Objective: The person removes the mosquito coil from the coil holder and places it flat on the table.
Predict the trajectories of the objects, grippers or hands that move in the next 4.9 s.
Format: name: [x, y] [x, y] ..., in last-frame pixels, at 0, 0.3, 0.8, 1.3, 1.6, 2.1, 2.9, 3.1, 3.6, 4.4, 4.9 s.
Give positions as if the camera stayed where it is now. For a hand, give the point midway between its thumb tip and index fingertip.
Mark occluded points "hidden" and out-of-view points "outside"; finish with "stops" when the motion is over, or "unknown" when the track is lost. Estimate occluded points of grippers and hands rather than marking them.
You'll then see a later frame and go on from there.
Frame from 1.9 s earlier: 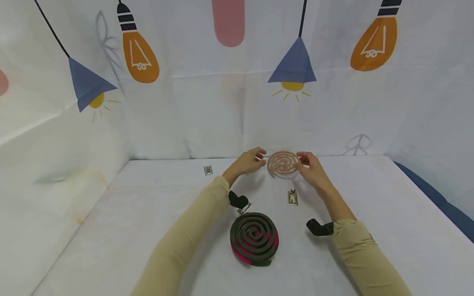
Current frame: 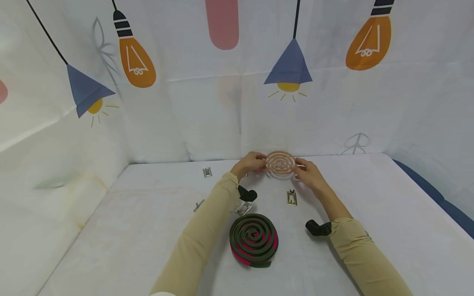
tan spiral mosquito coil: [280, 163] [279, 162] [276, 161] [271, 163] [268, 165] [264, 168] [259, 171] [258, 172] [255, 176] [253, 184] [251, 192]
left hand: [268, 160] [266, 159] [263, 159] [257, 160] [255, 163] [250, 166] [243, 168] [243, 170] [240, 171] [238, 179] [236, 186]
right hand: [296, 164] [295, 163] [294, 162] [290, 164] [288, 166] [284, 167] [278, 169] [276, 170] [272, 173] [267, 177] [266, 183]

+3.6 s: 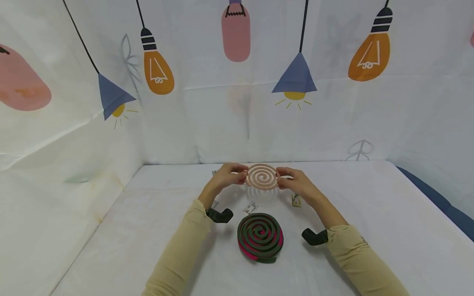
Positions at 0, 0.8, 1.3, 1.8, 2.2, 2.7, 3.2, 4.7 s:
tan spiral mosquito coil: [262, 177] [260, 184] [259, 192] [258, 200] [257, 203] [257, 209] [257, 222] [258, 228]
left hand: [248, 172] [246, 179] [245, 185] [246, 192] [245, 195] [243, 200] [244, 210] [244, 219]
right hand: [278, 175] [274, 178] [272, 184] [270, 190] [269, 194] [269, 199] [267, 209] [266, 218]

